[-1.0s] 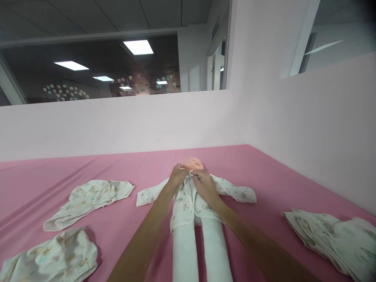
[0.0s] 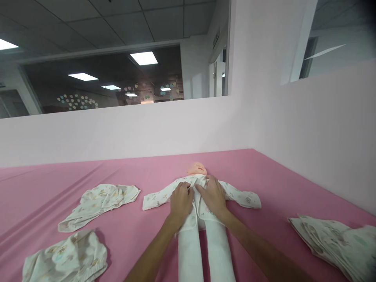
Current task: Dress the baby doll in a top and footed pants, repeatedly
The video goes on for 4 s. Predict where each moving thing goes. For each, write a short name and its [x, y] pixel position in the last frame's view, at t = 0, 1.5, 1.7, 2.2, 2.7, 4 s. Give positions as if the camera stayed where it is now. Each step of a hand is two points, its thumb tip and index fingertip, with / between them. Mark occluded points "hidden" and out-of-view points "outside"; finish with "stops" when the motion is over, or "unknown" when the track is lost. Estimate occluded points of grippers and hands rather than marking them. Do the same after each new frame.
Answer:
left hand: [188, 189]/[191, 193] [192, 191]/[195, 195] [192, 193]/[196, 196] [194, 187]/[195, 195] [194, 186]/[194, 195] [191, 197]/[189, 204]
right hand: [198, 184]/[203, 182] [201, 192]/[197, 189] [200, 194]/[195, 189] [200, 195]/[191, 193] [200, 194]/[196, 187] [211, 197]/[211, 204]

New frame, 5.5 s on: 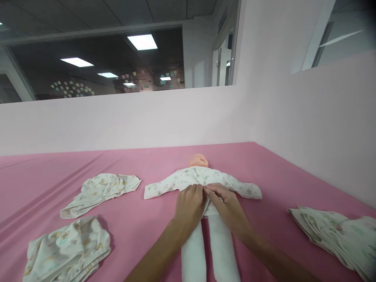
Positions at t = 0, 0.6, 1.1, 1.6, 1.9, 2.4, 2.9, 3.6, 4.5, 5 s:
white printed baby top: hidden hidden hidden hidden hidden hidden [238, 177] [221, 167] [237, 164] [243, 164]
left hand: [199, 194]/[202, 197] [200, 193]/[199, 201] [202, 194]/[199, 202] [201, 188]/[199, 199] [201, 186]/[199, 197] [199, 187]/[196, 197] [195, 216]/[195, 212] [181, 175]/[179, 178] [176, 194]/[178, 199] unknown
right hand: [208, 190]/[201, 189] [208, 194]/[200, 191] [209, 191]/[203, 189] [207, 193]/[203, 194] [208, 192]/[205, 195] [207, 199]/[201, 198] [224, 211]/[215, 209] [222, 177]/[222, 180] [230, 200]/[235, 200] [229, 191]/[229, 189]

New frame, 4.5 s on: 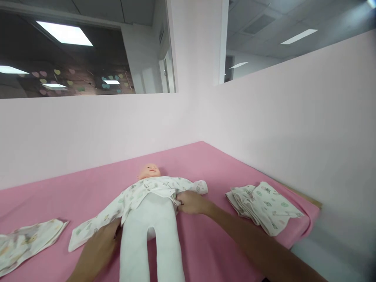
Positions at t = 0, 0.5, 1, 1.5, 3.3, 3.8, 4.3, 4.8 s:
white printed baby top: [150, 190] [148, 191] [113, 212] [57, 252] [16, 277] stops
white green-print baby pants: [263, 205] [263, 205] [263, 205] [263, 205] [256, 202] [175, 192] [139, 173] [150, 198]
right hand: [181, 210]/[185, 209] [179, 201]/[180, 199] unknown

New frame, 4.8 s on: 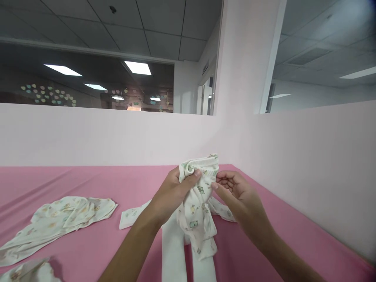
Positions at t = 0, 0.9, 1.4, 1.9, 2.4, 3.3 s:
white green-print baby pants: [198, 200] [208, 224] [203, 229] [201, 231] [198, 239] [214, 263]
left hand: [201, 172]/[202, 177] [238, 213]/[232, 203] [222, 196]/[213, 207] [204, 204]/[192, 206] [212, 202]/[199, 203] [211, 187]/[217, 185]
right hand: [213, 182]/[213, 177] [207, 213]/[214, 183] [228, 207]/[230, 193] [242, 205]/[226, 200] [236, 242]/[230, 224] [211, 202]/[201, 200]

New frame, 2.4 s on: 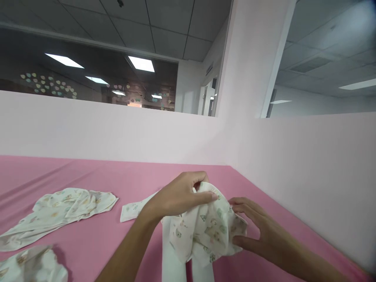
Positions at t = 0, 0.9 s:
white green-print baby pants: [206, 226] [223, 244]
left hand: [216, 196]/[203, 197] [215, 183]/[221, 182]
right hand: [235, 236]/[229, 219] [214, 197]/[205, 195]

